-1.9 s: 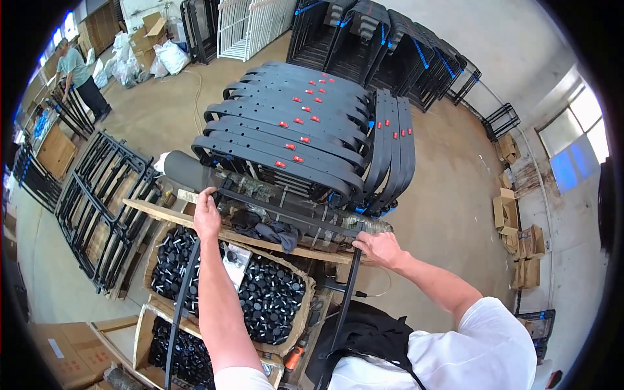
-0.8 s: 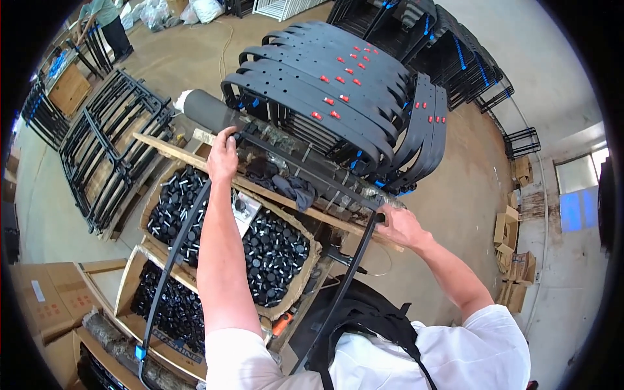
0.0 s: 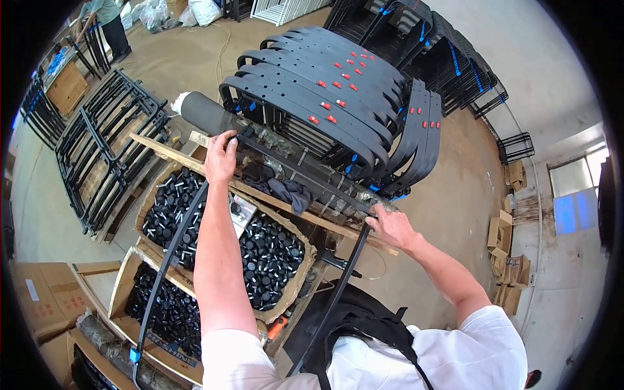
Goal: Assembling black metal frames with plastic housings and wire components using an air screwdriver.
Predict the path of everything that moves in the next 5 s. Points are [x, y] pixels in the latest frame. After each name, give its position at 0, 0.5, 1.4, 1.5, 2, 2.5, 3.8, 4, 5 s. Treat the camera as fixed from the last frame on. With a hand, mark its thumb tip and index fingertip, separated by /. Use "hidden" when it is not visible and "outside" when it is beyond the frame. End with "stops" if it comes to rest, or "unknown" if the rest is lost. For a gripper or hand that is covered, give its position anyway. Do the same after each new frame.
black U-shaped metal frame with blue clips: [255, 273] [253, 272] [253, 271] [255, 272] [253, 270] [243, 282] [239, 293] [243, 286] [248, 273]
black round screw-in foot: [232, 140] [230, 139] [229, 137] [233, 139] [231, 136] [236, 138] [235, 127] [232, 141] [232, 141]
left hand: [231, 141]/[231, 133] [231, 141]/[230, 131] [229, 140]/[227, 130] [231, 141]/[229, 132] [231, 140]/[226, 125] [218, 146]/[195, 133] [240, 142]/[231, 135] [182, 170]/[178, 166] [171, 183]/[169, 183]
right hand: [370, 223]/[376, 212] [374, 225]/[383, 213] [386, 228]/[386, 222] [390, 227]/[391, 224] [383, 228]/[387, 225] [371, 227]/[381, 220] [369, 220]/[382, 220] stops

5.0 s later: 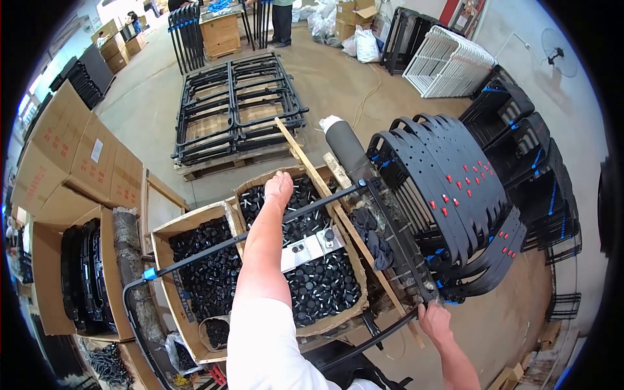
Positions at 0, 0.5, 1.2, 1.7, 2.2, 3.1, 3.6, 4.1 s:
black U-shaped metal frame with blue clips: [297, 291] [285, 289] [285, 289] [280, 286] [259, 284] [257, 287] [258, 286] [264, 277]
black round screw-in foot: hidden [272, 184] [243, 238] [241, 232] [235, 230] [225, 226] [230, 226] [235, 224]
black round screw-in foot: hidden hidden [268, 319] [271, 349] [276, 368] [294, 376] [302, 374] [309, 366]
left hand: [285, 181]/[283, 180] [269, 188]/[266, 186] [265, 316]/[273, 310] [270, 350]/[273, 339] [279, 373]/[278, 361] [306, 384]/[305, 373] [311, 385]/[316, 374] [314, 374]/[314, 361]
right hand: [422, 307]/[430, 310] [403, 282]/[409, 278] [253, 239]/[242, 231] [245, 233]/[243, 226] [225, 228]/[234, 220] [219, 229]/[219, 217] [235, 227]/[234, 222] [229, 223]/[236, 214]

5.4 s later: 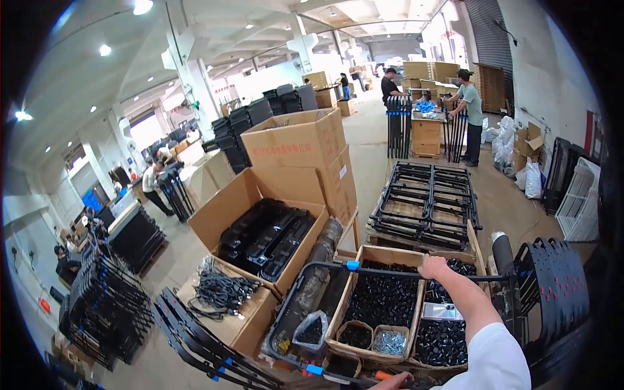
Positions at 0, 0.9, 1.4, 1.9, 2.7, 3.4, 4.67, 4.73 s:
left hand: [400, 387]/[406, 378] outside/[409, 382] outside/[410, 385] [407, 386]/[413, 384] outside/[414, 386] outside/[419, 387] outside/[418, 383] outside/[415, 382]
right hand: [422, 269]/[428, 261] [420, 269]/[425, 266] [426, 280]/[430, 273] [432, 276]/[431, 271] [433, 277]/[434, 274] [434, 270]/[434, 267] [436, 273]/[438, 270] [435, 276]/[436, 272]

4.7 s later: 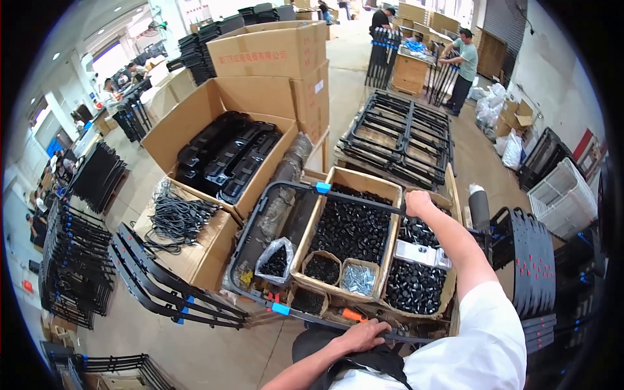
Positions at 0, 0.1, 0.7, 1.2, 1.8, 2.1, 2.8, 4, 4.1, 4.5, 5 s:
left hand: [383, 341]/[387, 330] [379, 341]/[385, 329] [382, 339]/[386, 334] [375, 337]/[376, 328] [377, 338]/[368, 325] stops
right hand: [410, 211]/[412, 209] [408, 214]/[409, 210] [394, 204]/[400, 203] [393, 207]/[400, 205] [397, 218]/[403, 212] [401, 216]/[401, 211] [391, 212]/[398, 203] [400, 218]/[401, 213] [397, 215]/[400, 211] [391, 214]/[398, 209] [397, 213]/[398, 208]

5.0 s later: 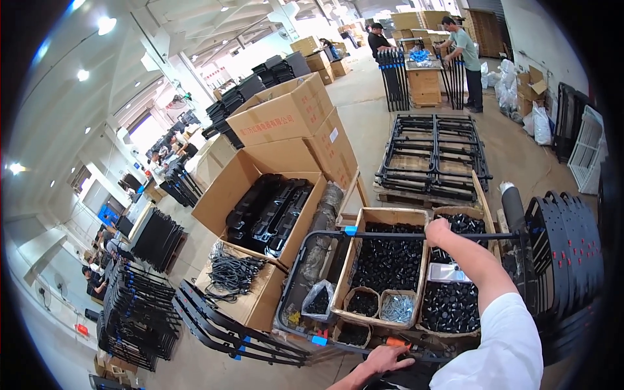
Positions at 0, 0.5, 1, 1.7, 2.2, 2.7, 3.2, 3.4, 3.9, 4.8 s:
left hand: [414, 361]/[407, 353] [412, 361]/[405, 353] [413, 362]/[407, 352] [413, 360]/[409, 346] [414, 363]/[416, 350] [379, 348]/[379, 339] [350, 349]/[353, 341] [345, 346]/[346, 339] [354, 339]/[348, 337] [353, 335]/[348, 335]
right hand: [432, 236]/[434, 230] [423, 238]/[431, 232] [432, 239]/[433, 235] [425, 234]/[428, 230] [418, 269]/[423, 255] [404, 368]/[409, 355] [416, 353]/[434, 355] [419, 355]/[438, 355] [430, 364]/[438, 359] [430, 359]/[436, 356]

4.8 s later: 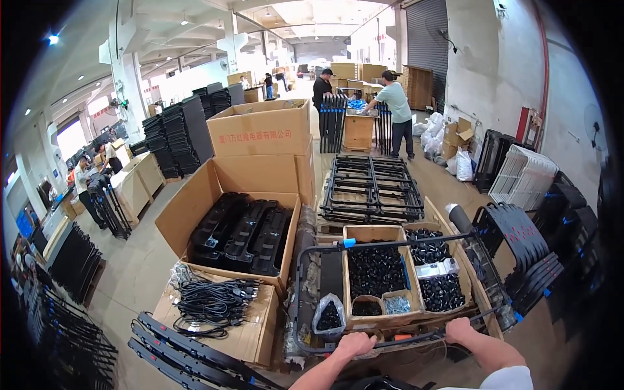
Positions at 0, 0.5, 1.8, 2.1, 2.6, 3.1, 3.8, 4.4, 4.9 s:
bundled black power cord: hidden hidden hidden hidden hidden [214, 337] [137, 266] [350, 304] [383, 334]
left hand: [376, 338]/[363, 344] [375, 339]/[362, 344] [373, 340]/[361, 346] [374, 340]/[362, 346] [284, 308]/[278, 307] [198, 334]/[192, 343] [145, 270]/[148, 269] [344, 310]/[351, 316] [376, 352]/[379, 362]
right hand: [446, 333]/[448, 330] [447, 334]/[450, 331] [437, 332]/[443, 327] [436, 332]/[441, 327] [436, 331]/[440, 327] [437, 332]/[441, 329] [437, 331]/[440, 328] [381, 284]/[364, 291] [396, 257]/[390, 261]

